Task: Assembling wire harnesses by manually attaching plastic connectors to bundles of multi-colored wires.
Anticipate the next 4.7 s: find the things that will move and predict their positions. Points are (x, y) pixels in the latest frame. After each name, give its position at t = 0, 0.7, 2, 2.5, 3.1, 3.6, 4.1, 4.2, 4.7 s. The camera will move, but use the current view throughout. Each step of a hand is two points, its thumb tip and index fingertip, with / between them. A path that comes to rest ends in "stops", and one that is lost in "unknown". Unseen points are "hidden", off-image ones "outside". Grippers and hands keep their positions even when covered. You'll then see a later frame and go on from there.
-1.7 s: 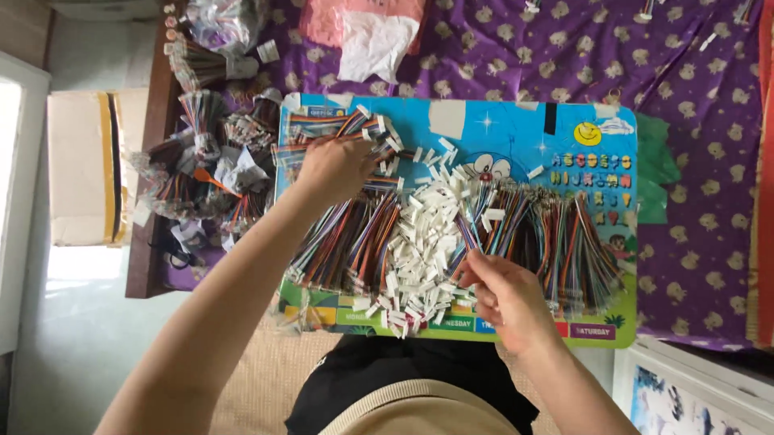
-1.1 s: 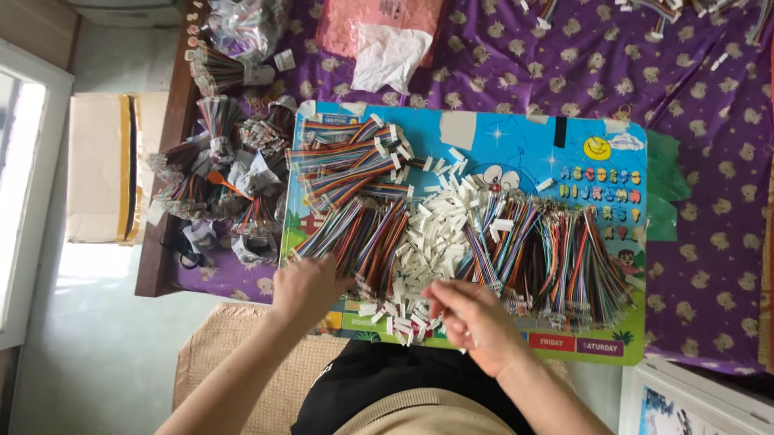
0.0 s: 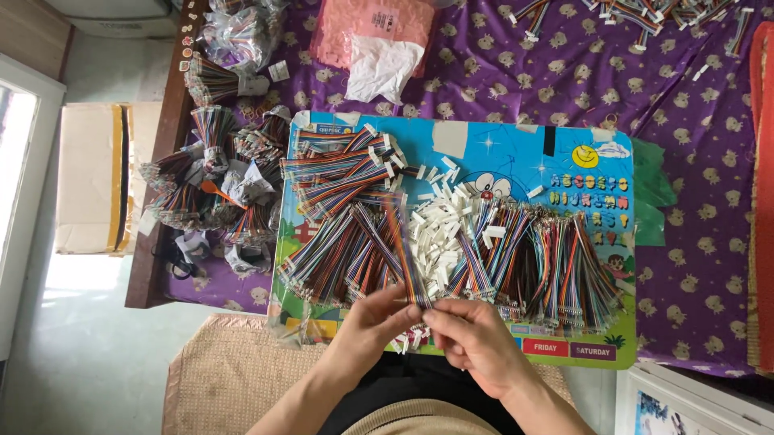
multi-colored ribbon cable: (405, 254) (410, 260) (407, 328) (409, 358) (399, 365) (379, 362) (374, 356) stops
handful of white plastic connectors: hidden (476, 325) (487, 305) (486, 315) (476, 313) (492, 335) (509, 357) (513, 360) hidden
white plastic connector: hidden hidden hidden (465, 290) (471, 307) (457, 329) (457, 329) stops
left hand: (421, 313)/(435, 299) (428, 288)/(443, 284) (439, 288)/(447, 301) (450, 335)/(451, 343) (452, 349)/(452, 360) (436, 359)/(436, 368) (438, 348)/(432, 363) stops
right hand: (426, 321)/(431, 332) (434, 326)/(430, 335) (481, 279)/(456, 263) (475, 284)/(445, 284) (466, 325)/(445, 304) (464, 336)/(455, 323) (465, 338)/(453, 327) (465, 339)/(454, 327) (463, 345)/(454, 330)

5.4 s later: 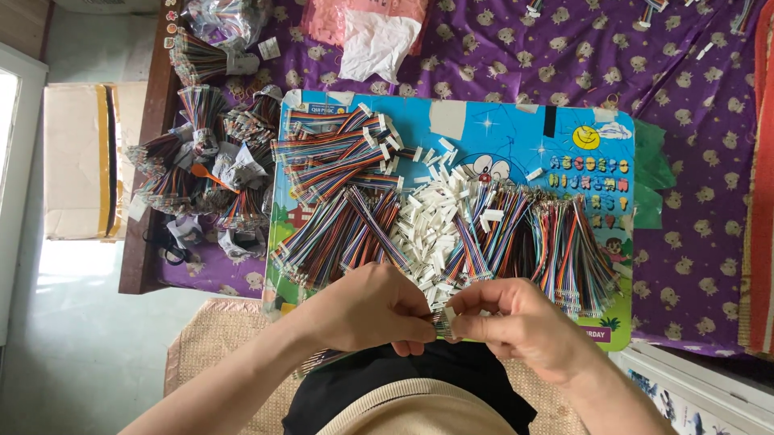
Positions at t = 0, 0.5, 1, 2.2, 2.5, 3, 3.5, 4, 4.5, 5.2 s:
multi-colored ribbon cable: (363, 347) (359, 357) (422, 321) hidden hidden hidden hidden hidden hidden hidden
multi-colored ribbon cable: (377, 228) (377, 228) (377, 228) (389, 245) (410, 274) (415, 230) (422, 256) (401, 277) (403, 330) (405, 333)
handful of white plastic connectors: hidden (490, 314) (481, 323) hidden hidden hidden hidden hidden hidden (489, 330)
left hand: (428, 332)/(422, 349) (428, 325)/(423, 345) (419, 328)/(408, 353) (370, 231)/(383, 238) (411, 252)/(410, 256) (437, 285)/(454, 283) (437, 277)/(447, 274) (389, 213)/(407, 207) (450, 302)/(461, 303) (449, 297)/(452, 305)
right hand: (455, 328)/(447, 317) (446, 318)/(441, 316) (439, 327)/(433, 328) (445, 276)/(439, 281) (424, 289)/(424, 302) (436, 300)/(428, 308) (428, 317)/(431, 337) (413, 345)/(399, 354) (456, 272)/(448, 279) (469, 266)/(433, 278)

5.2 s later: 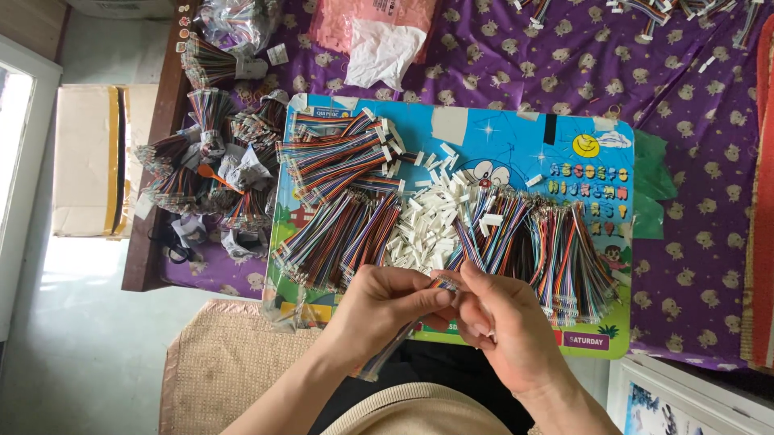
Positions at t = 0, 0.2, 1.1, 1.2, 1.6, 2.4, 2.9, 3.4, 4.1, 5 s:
multi-colored ribbon cable: (405, 331) (389, 335) (391, 357) (392, 358) (374, 353) (373, 347) stops
handful of white plastic connectors: (489, 332) (496, 315) (480, 305) hidden hidden hidden hidden (511, 339) (494, 325) (509, 351)
white plastic connector: hidden hidden hidden hidden (452, 319) (457, 318) (462, 310) (466, 306) (451, 324) (461, 320)
left hand: (449, 298)/(453, 306) (441, 295)/(442, 304) (447, 346)/(445, 358) (452, 348)/(446, 363) (436, 343)/(436, 353) (438, 341)/(435, 354) (438, 338)/(431, 357) (433, 336)/(430, 351) (438, 347)/(433, 361) (438, 338)/(432, 353)
right hand: (470, 269)/(434, 280) (482, 287)/(444, 261) (447, 313)/(443, 289) (440, 317)/(437, 304) (461, 328)/(448, 314) (468, 326)/(456, 312) (470, 315)/(460, 300) (478, 309)/(473, 301) (463, 329)/(445, 323) (471, 319)/(453, 306)

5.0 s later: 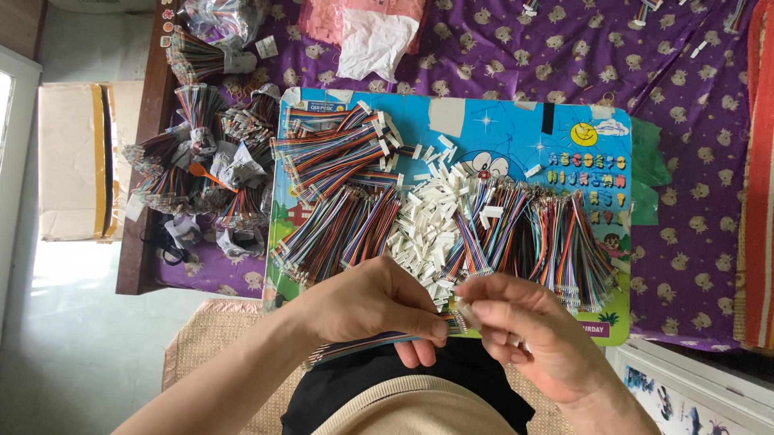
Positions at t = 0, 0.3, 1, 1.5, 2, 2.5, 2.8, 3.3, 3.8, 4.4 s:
multi-colored ribbon cable: (381, 341) (387, 344) (460, 317) (380, 354) (378, 355) (377, 352) (378, 351) (377, 350) (376, 348) (429, 326)
handful of white plastic connectors: (516, 342) (510, 345) hidden hidden hidden hidden hidden hidden (509, 321) (488, 331)
white plastic connector: (467, 313) (464, 313) (478, 323) (461, 323) (463, 327) (462, 326) (461, 328) (460, 330) (459, 319) (445, 324)
left hand: (447, 332)/(441, 347) (452, 332)/(446, 349) (455, 326)/(448, 350) (444, 345)/(440, 359) (445, 349)/(442, 364) (446, 347)/(440, 361) (446, 343)/(438, 360) (442, 347)/(429, 363) (443, 333)/(432, 353) (424, 332)/(409, 364)
right hand: (476, 311)/(458, 299) (473, 313)/(460, 315) (477, 308)/(460, 311) (475, 330)/(457, 320) (479, 330)/(459, 320) (476, 332)/(460, 318) (474, 332)/(462, 317) (470, 333)/(451, 317) (457, 324)/(448, 317) (441, 328)/(437, 324)

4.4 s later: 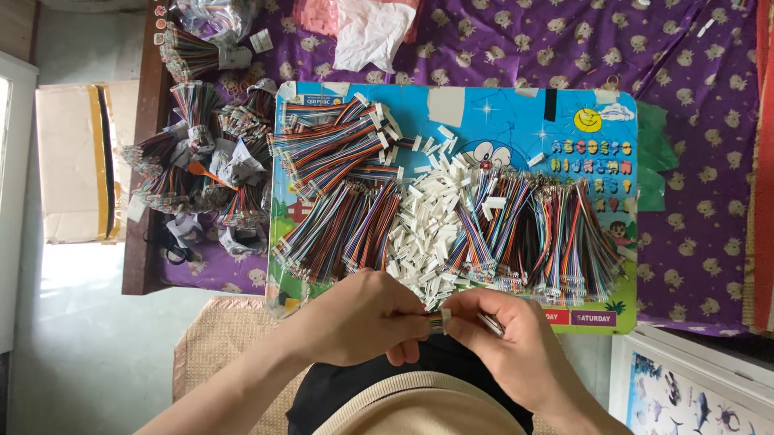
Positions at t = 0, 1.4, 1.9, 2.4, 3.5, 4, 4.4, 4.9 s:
multi-colored ribbon cable: (429, 321) (301, 147) stops
multi-colored ribbon cable: hidden hidden (365, 221) (422, 236) (412, 250) (430, 294) (455, 237) (444, 248)
white plastic connector: (445, 319) (348, 141) stops
left hand: (426, 326)/(412, 358) (368, 245)/(344, 233) (376, 253)/(361, 257) (425, 273)/(426, 291) (408, 216)/(425, 223) (447, 241)/(459, 247) (460, 293)/(481, 277) (458, 276)/(468, 285)
right hand: (444, 321)/(439, 317) (475, 255)/(460, 253) (409, 278)/(401, 276) (431, 293)/(422, 301) (443, 317)/(464, 352) (464, 295)/(443, 279) (452, 312)/(445, 323) (441, 321)/(441, 336)

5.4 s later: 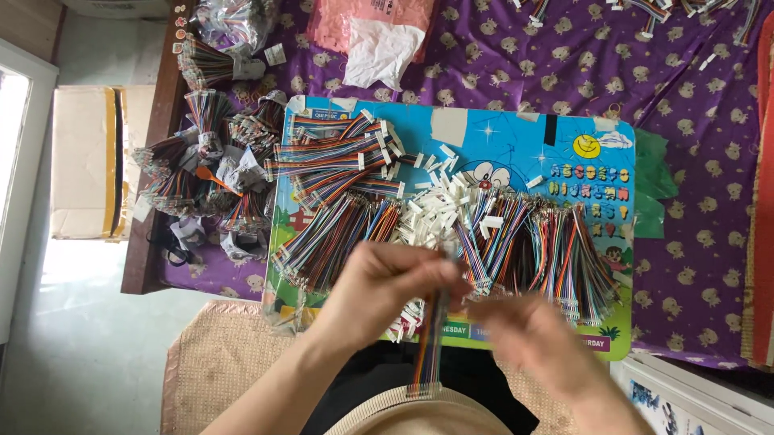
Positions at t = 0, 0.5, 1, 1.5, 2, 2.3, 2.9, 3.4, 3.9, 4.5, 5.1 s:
multi-colored ribbon cable: (433, 324) (439, 345) (437, 348) (436, 348) (436, 346) (438, 346) (433, 344) (435, 342) (427, 344) (420, 339) (416, 343)
left hand: (457, 274)/(467, 286) (475, 304)/(478, 324) (477, 310)/(481, 324) (475, 308)/(473, 331) (473, 305)/(470, 329) (475, 306)/(473, 328) (469, 303)/(472, 322) (462, 303)/(471, 320) (460, 302)/(464, 324) stops
right hand: (475, 319)/(462, 327) (463, 289)/(461, 290) (472, 282)/(457, 287) (458, 271)/(450, 285) (471, 267)/(454, 279) (472, 266)/(454, 278) (467, 260)/(445, 270) (465, 261)/(436, 273) (452, 255)/(429, 271) (467, 256)/(471, 306) (458, 273)/(448, 273)

